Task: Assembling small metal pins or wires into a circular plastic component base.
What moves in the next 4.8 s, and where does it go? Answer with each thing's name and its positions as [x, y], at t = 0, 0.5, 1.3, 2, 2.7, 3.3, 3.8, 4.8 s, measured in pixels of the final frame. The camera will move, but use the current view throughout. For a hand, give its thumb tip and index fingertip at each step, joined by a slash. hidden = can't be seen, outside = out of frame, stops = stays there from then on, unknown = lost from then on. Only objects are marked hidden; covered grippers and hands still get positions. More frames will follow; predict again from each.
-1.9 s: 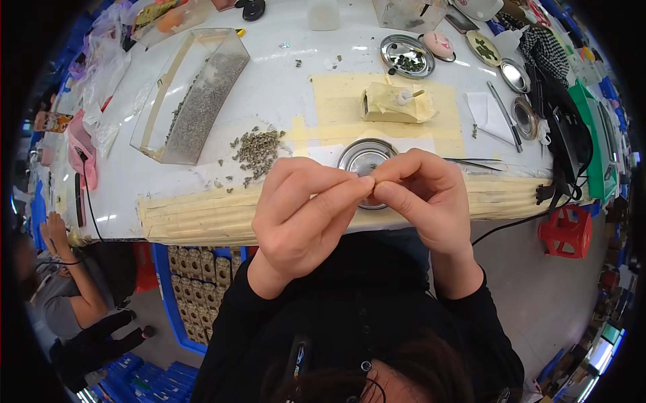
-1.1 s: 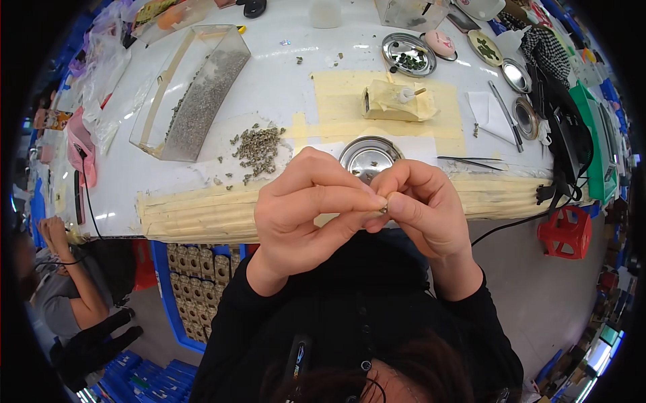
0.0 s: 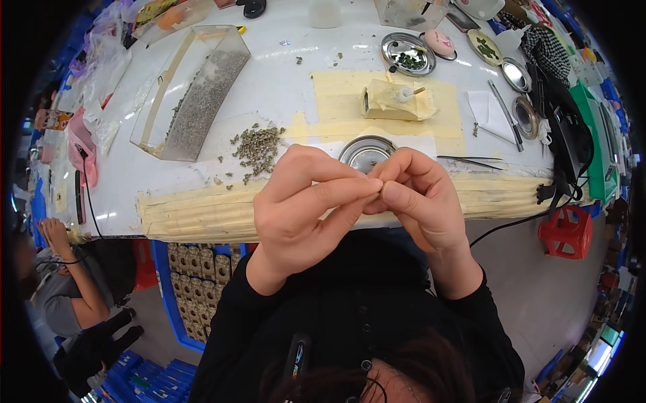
right hand: [388, 187]/[380, 181] [384, 191]/[384, 178] [383, 190]/[374, 184] [383, 194]/[375, 185] [384, 193]/[372, 185] [386, 185]/[378, 177] [384, 191]/[382, 178] [386, 173]/[371, 173]

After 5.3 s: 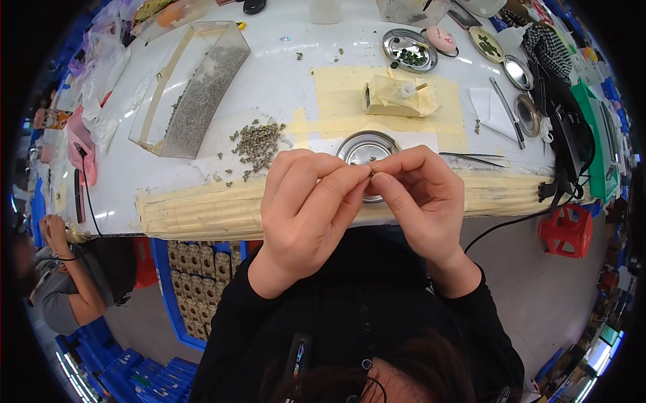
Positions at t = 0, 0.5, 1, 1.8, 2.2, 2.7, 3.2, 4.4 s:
needle applicator with taped handle: [420, 88] [420, 88] [420, 88] [420, 88] [420, 88] [420, 88] [420, 86] [417, 172]
right hand: [379, 179]/[377, 169] [387, 172]/[370, 179] [377, 177]/[377, 171] [388, 173]/[375, 176] [385, 172]/[374, 177] [398, 160]/[390, 151] [427, 88]/[431, 83] [431, 172]/[424, 156]

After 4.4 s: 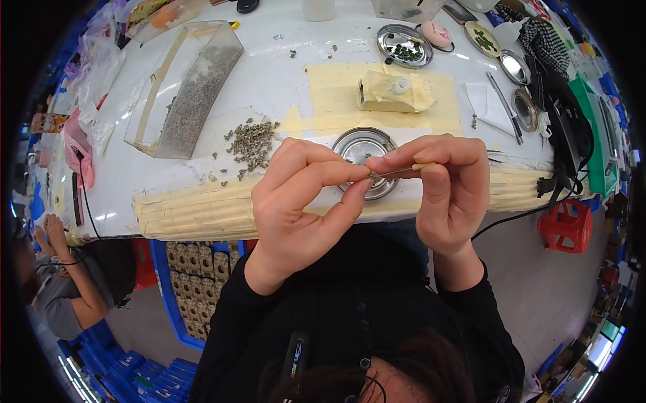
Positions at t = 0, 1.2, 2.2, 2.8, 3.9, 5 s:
needle applicator with taped handle: [412, 168] [459, 116] [412, 86] stops
right hand: [426, 168]/[420, 151] [468, 114]/[460, 108] [369, 167]/[376, 164] [373, 169]/[375, 160] [374, 178]/[364, 166] [410, 134]/[411, 126]

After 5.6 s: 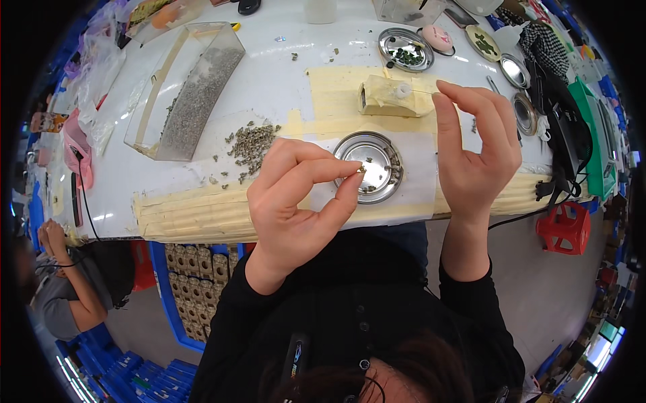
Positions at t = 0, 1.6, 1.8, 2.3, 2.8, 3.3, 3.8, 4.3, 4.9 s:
needle applicator with taped handle: [428, 93] [406, 168] [404, 171] [441, 95] [415, 86] stops
right hand: [434, 99]/[442, 93] [423, 165]/[413, 151] [419, 168]/[410, 153] [451, 94]/[451, 91] [405, 127]/[407, 115] [368, 168]/[374, 167] [378, 175]/[380, 169] [377, 177]/[374, 176] [375, 182]/[379, 171]

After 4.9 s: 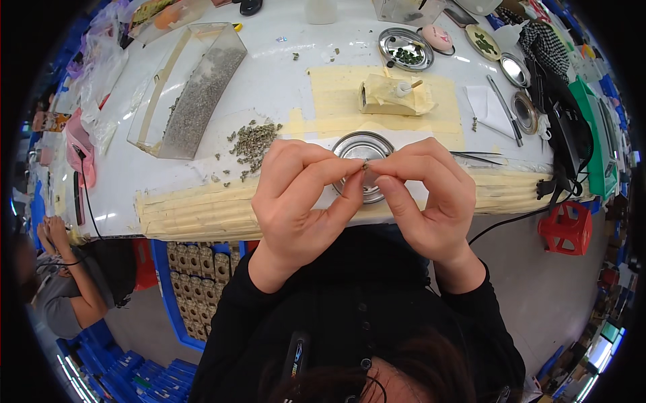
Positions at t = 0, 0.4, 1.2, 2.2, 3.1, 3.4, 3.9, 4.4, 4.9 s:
small metal component: [364, 167] [371, 174] [371, 175] [379, 181] [376, 174] [367, 177] [361, 177] [370, 180] [374, 184]
left hand: [353, 174]/[355, 162] [358, 178]/[360, 169] [354, 181]/[356, 169] [367, 192]/[366, 170] [361, 187]/[361, 169] [353, 183]/[354, 168] [347, 183]/[347, 170] [356, 186]/[361, 172] [359, 187]/[365, 177]

